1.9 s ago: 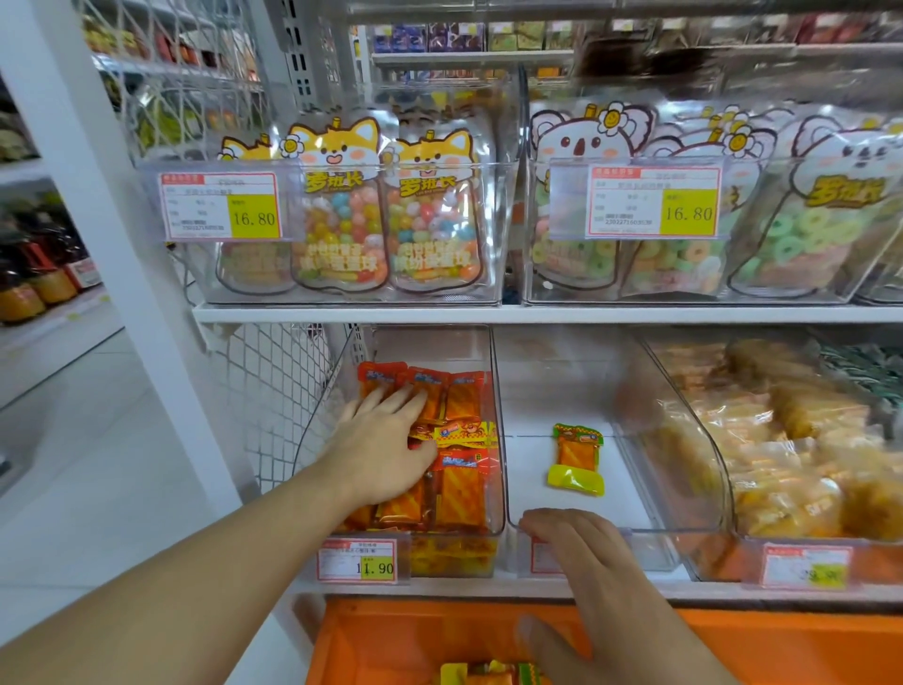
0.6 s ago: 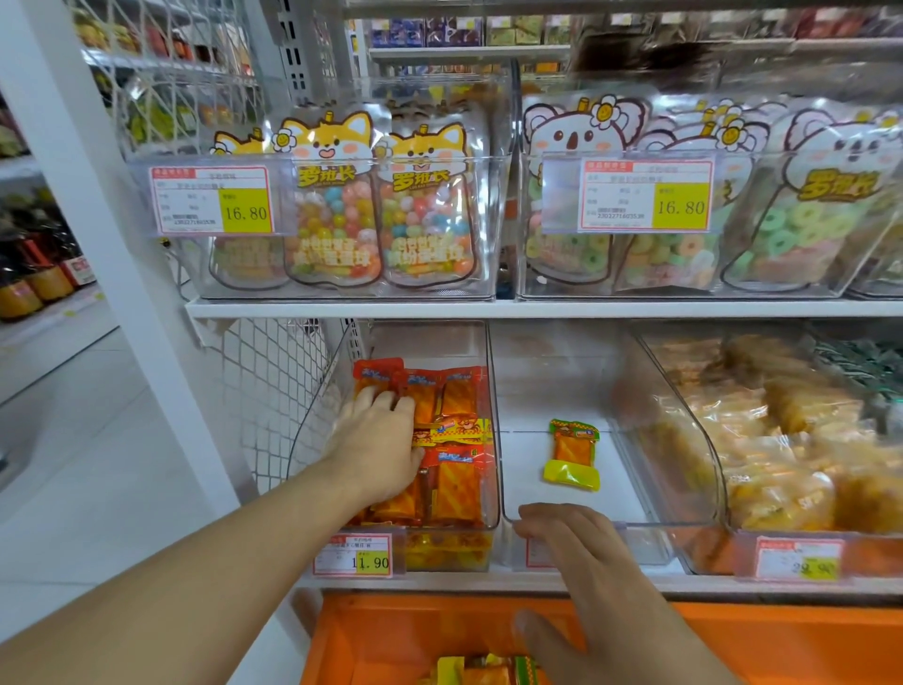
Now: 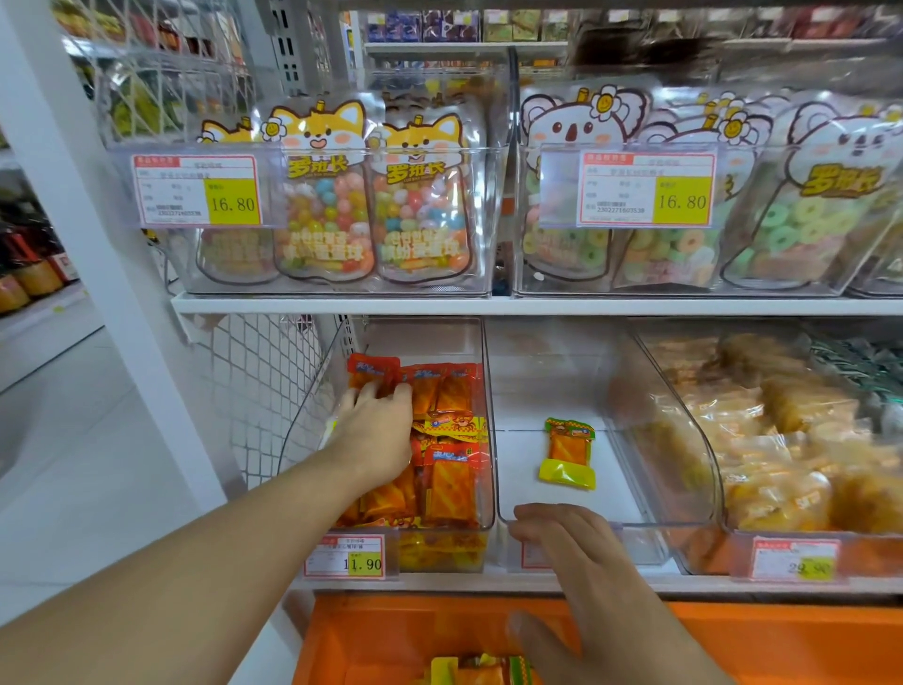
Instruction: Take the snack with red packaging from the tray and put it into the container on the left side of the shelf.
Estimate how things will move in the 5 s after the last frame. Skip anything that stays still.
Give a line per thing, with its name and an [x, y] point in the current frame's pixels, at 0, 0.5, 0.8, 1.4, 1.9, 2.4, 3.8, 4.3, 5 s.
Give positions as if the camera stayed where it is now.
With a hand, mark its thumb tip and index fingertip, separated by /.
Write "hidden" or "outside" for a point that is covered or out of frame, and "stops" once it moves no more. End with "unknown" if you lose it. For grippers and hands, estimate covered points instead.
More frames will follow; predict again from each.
left hand: [402, 433]/[406, 385] [418, 425]/[424, 370] [422, 422]/[410, 372] [431, 433]/[420, 375] outside outside outside outside outside
right hand: [523, 625]/[480, 511] [518, 625]/[478, 513] [521, 626]/[480, 519] [514, 629]/[498, 525] outside outside outside outside outside

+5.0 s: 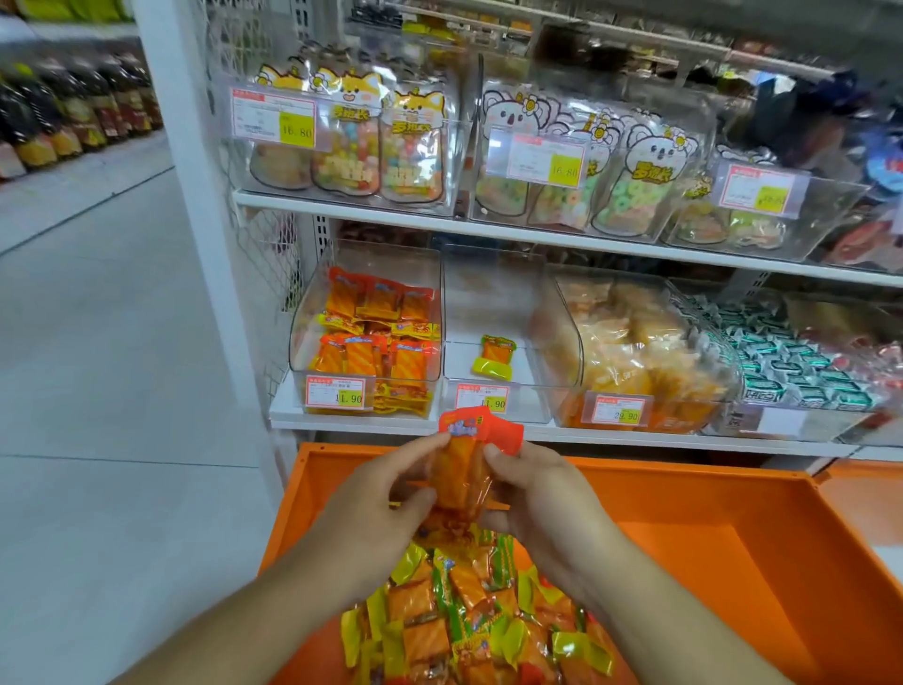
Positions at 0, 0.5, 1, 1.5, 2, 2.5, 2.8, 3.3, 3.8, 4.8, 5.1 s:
red snack packet: [457, 468] [437, 439] [434, 445] [442, 446] [417, 398] [404, 347] [411, 351] stops
red snack packet: [492, 455] [487, 437] [455, 447] hidden hidden hidden hidden hidden hidden hidden hidden
left hand: [431, 487]/[456, 427] [439, 463]/[423, 426] [441, 466]/[439, 421] [445, 473]/[447, 442] [413, 405]/[412, 390] [404, 342]/[385, 331] [409, 350]/[393, 356] [403, 370]/[380, 370] [404, 368]/[385, 370] [362, 362]/[378, 342] [355, 361]/[375, 337]
right hand: [483, 449]/[457, 446] [482, 423]/[475, 441] [469, 469]/[458, 420] [456, 455]/[470, 443] [452, 416]/[459, 415] [481, 407]/[473, 394] [480, 419]/[475, 362] [483, 425]/[484, 357] stops

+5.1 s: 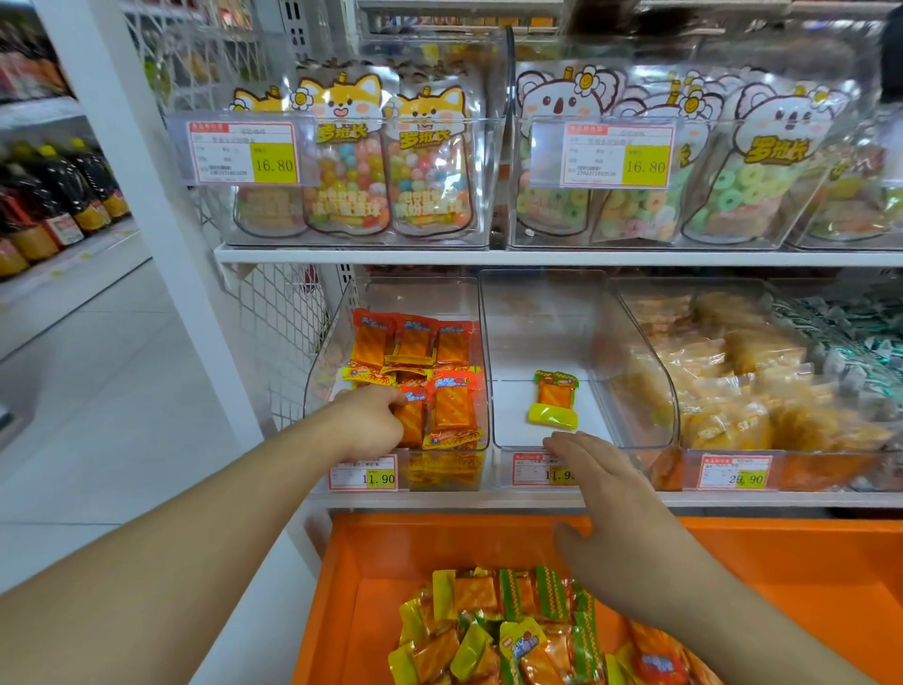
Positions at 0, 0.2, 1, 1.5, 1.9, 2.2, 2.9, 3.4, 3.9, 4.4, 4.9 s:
red snack packet: hidden hidden outside outside outside outside outside [522, 664] [468, 580] [471, 565] [469, 633]
red snack packet: hidden hidden hidden outside outside outside outside [569, 657] [580, 651] [583, 603] [512, 582]
left hand: [385, 427]/[408, 392] [389, 423]/[406, 388] outside outside outside outside [499, 653]/[498, 588] [529, 682]/[525, 558] [506, 604]/[494, 552] [480, 577]/[463, 526] [468, 553]/[511, 534]
right hand: [557, 516]/[545, 423] [559, 516]/[545, 422] outside/[589, 648] outside outside outside [582, 629]/[589, 657] [561, 569]/[556, 579] [587, 569]/[581, 584] [614, 535]/[648, 569] [540, 599]/[536, 599]

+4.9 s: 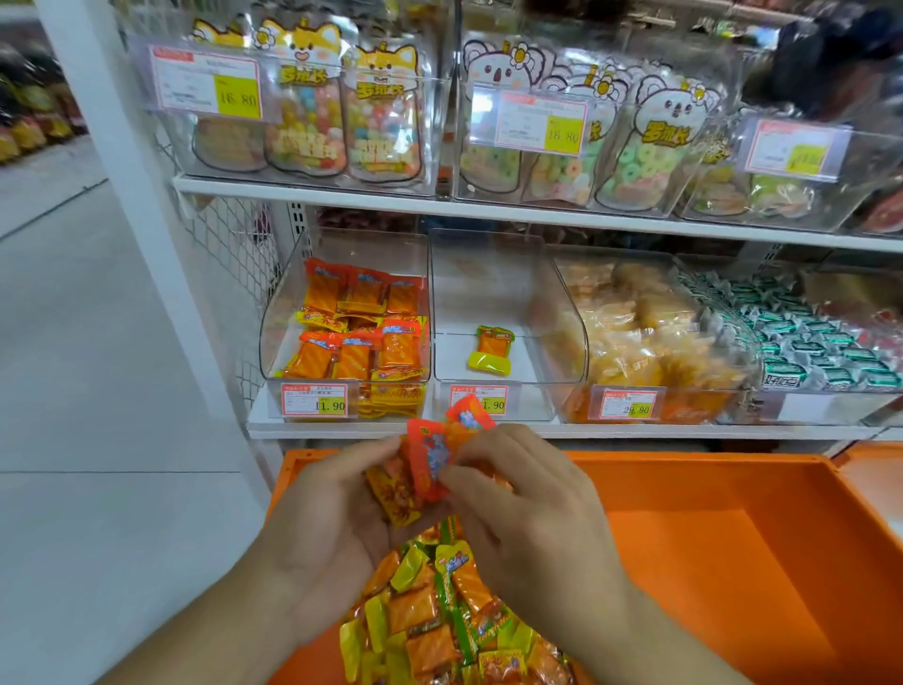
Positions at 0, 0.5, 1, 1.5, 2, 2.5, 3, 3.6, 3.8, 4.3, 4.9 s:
red snack packet: [401, 477] [406, 448] [412, 438] [436, 431] hidden hidden hidden hidden hidden hidden hidden
red snack packet: [439, 463] [467, 483] [494, 442] [466, 440] [442, 448] [359, 331] [312, 347] stops
left hand: [404, 442]/[440, 429] [417, 461]/[423, 431] [385, 435]/[409, 411] [430, 453]/[455, 446] [422, 484]/[428, 442] [298, 359]/[300, 330] [283, 369]/[285, 362] [287, 372]/[286, 352] [290, 374]/[286, 349] [293, 387]/[279, 335] outside/[420, 651]
right hand: [460, 474]/[457, 475] [483, 472]/[498, 442] [523, 435]/[515, 441] [481, 443]/[492, 482] [455, 452]/[463, 442] [353, 330]/[377, 352] [313, 339]/[332, 342] [308, 350]/[333, 341] [302, 351]/[325, 337] [364, 398]/[369, 375] [546, 683]/[527, 644]

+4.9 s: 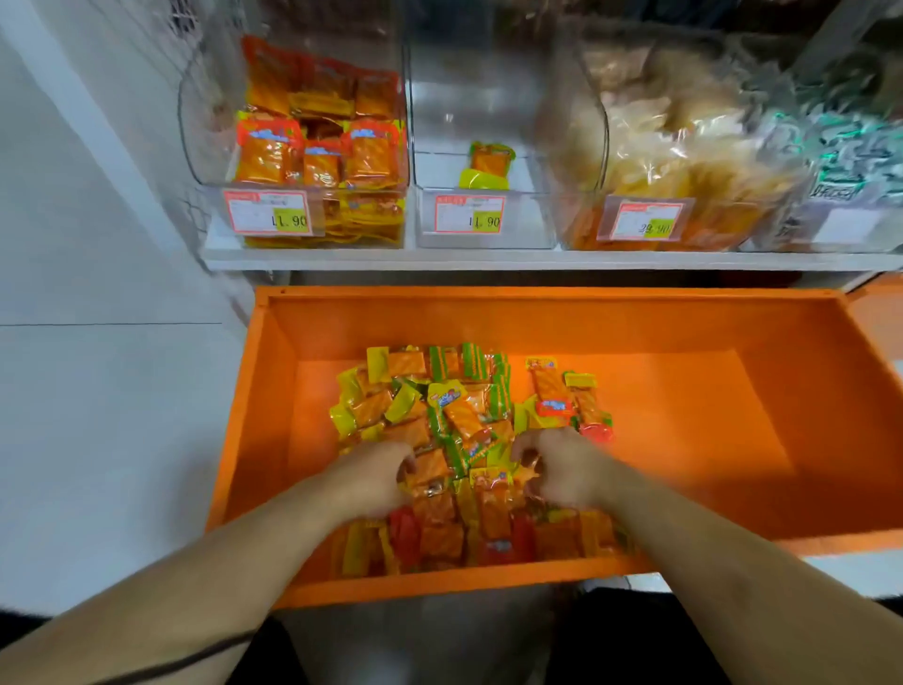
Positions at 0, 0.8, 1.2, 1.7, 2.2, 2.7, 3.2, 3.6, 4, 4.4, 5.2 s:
red snack packet: [427, 541] [435, 545] [414, 503] [398, 329] [406, 257] [487, 281] hidden hidden hidden hidden hidden
red snack packet: [494, 516] [498, 522] [498, 477] [521, 323] [486, 264] [449, 265] [436, 268] [439, 265] [397, 242] [287, 107] [313, 156]
left hand: [415, 501]/[414, 468] [423, 530]/[423, 525] [404, 512]/[399, 516] [385, 326]/[399, 317] [440, 294]/[489, 226] [451, 300]/[456, 194] [413, 278]/[399, 233] [422, 258]/[403, 216] [390, 236]/[388, 210] [283, 82]/[245, 82] [287, 139]/[290, 133]
right hand: [531, 489]/[515, 461] [511, 492]/[500, 475] [511, 461]/[514, 460] [560, 301]/[541, 309] [527, 261]/[488, 260] [486, 254]/[478, 237] [462, 293]/[477, 260] [448, 284]/[451, 278] [403, 269]/[413, 256] [418, 206]/[412, 94] [424, 236]/[408, 151]

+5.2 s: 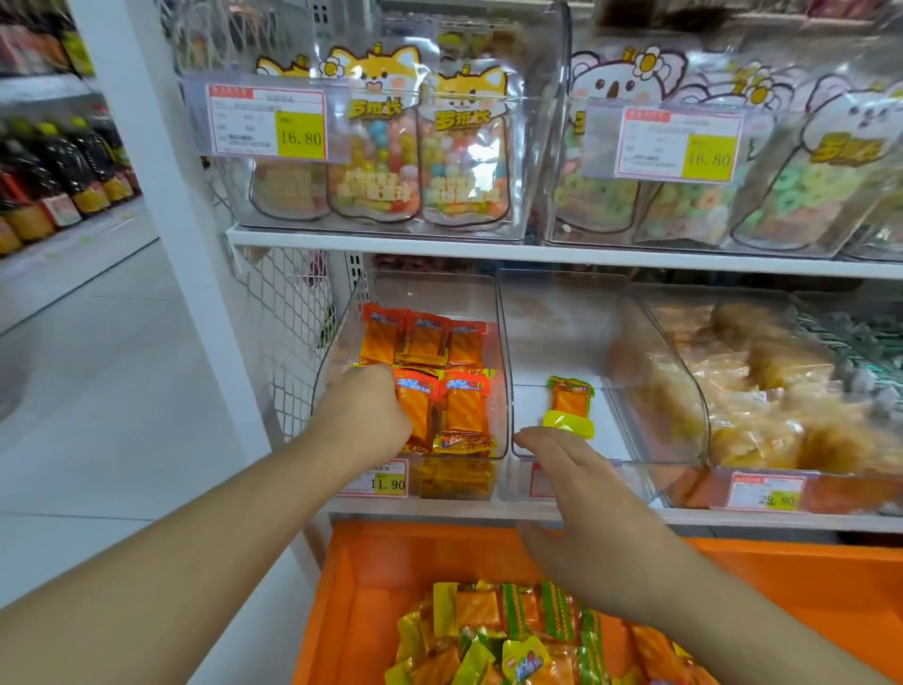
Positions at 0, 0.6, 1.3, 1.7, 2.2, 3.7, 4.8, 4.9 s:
red snack packet: hidden hidden hidden hidden hidden [542, 684] [537, 644] [524, 612]
red snack packet: [658, 663] [658, 663] [658, 663] [658, 663] [656, 654] [707, 680] [551, 580] [537, 573]
left hand: [396, 403]/[397, 394] [405, 406]/[407, 413] [427, 431]/[411, 394] [510, 590]/[475, 492] outside [538, 679]/[521, 662] [538, 638]/[546, 603] [545, 652]/[557, 603]
right hand: [527, 515]/[511, 428] [524, 517]/[511, 427] [528, 526]/[513, 431] [596, 608]/[573, 514] outside/[676, 654] outside/[723, 677] outside/[584, 618] outside/[549, 598]

